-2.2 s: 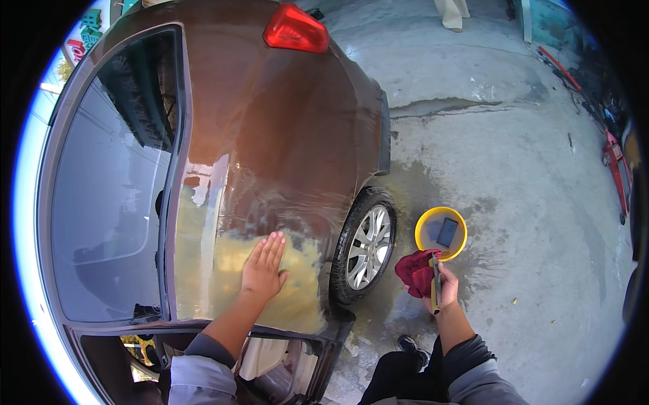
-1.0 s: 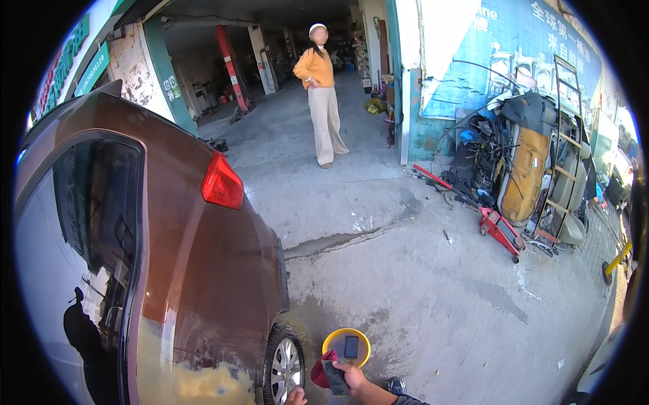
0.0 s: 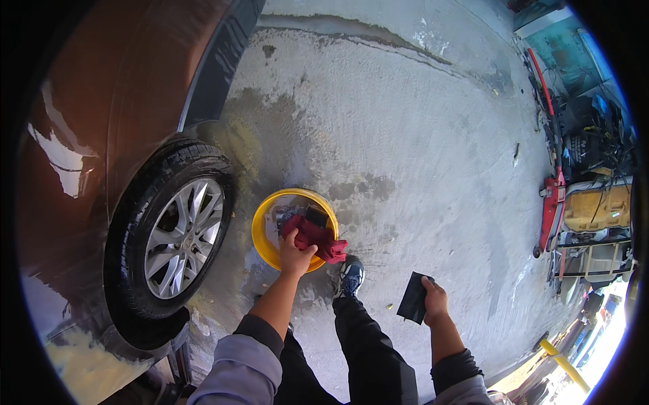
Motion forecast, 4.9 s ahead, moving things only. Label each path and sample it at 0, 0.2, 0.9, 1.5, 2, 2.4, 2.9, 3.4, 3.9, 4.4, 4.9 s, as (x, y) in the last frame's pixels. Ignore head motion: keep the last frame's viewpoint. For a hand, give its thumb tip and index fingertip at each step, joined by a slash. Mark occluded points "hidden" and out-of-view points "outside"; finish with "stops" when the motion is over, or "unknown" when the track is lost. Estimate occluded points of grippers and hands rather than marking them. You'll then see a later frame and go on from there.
red cloth: (314, 237) (317, 243) (287, 262) (213, 307) hidden hidden hidden hidden hidden hidden hidden
black sandpaper sheet: (415, 298) (409, 300) (413, 300) (371, 354) (361, 348) (375, 367) (158, 386) (82, 347) (79, 355) hidden (116, 369)
left hand: (312, 244)/(301, 233) (321, 243)/(313, 241) (310, 250)/(303, 246) (196, 302)/(201, 285) unknown
right hand: (423, 277)/(417, 284) (416, 280)/(410, 287) (419, 281)/(415, 287) (389, 338)/(382, 335) (379, 333)/(372, 329) (390, 355)/(386, 351) (154, 388)/(147, 369) (79, 350)/(85, 336) (77, 365)/(81, 347) unknown

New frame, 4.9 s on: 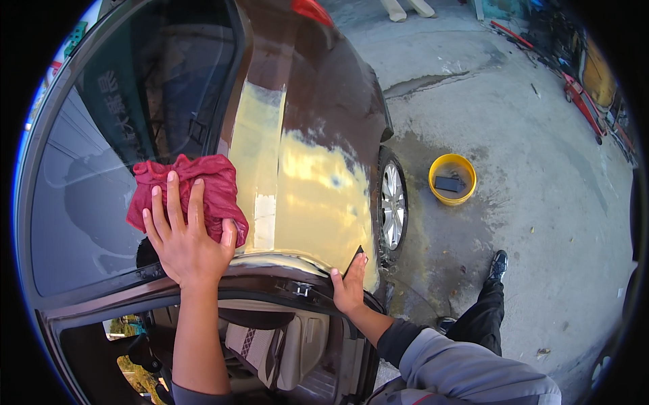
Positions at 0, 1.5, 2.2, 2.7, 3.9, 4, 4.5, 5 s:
black sandpaper sheet: (355, 260) (334, 202) (360, 237) hidden hidden hidden hidden hidden
left hand: (217, 220)/(198, 181) (205, 225)/(190, 182) (201, 228)/(185, 184) (202, 226)/(182, 184) (196, 226)/(173, 184) stops
right hand: (328, 269)/(359, 252) (308, 232)/(339, 205) (337, 248)/(366, 233) (349, 256)/(372, 245) (346, 275)/(370, 258) (347, 276)/(370, 260) (356, 283)/(375, 274) (357, 283)/(373, 271)

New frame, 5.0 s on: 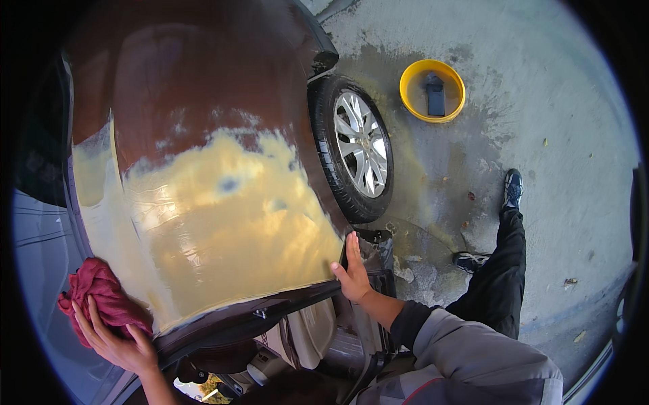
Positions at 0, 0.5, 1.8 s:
red cloth: (102, 300) (102, 299) (105, 285)
black sandpaper sheet: hidden (299, 183) (176, 263)
left hand: (122, 318)/(86, 297) (129, 315)/(89, 296) (146, 296)/(123, 303)
right hand: (336, 264)/(356, 239) (274, 235)/(307, 187) (204, 307)/(172, 260)

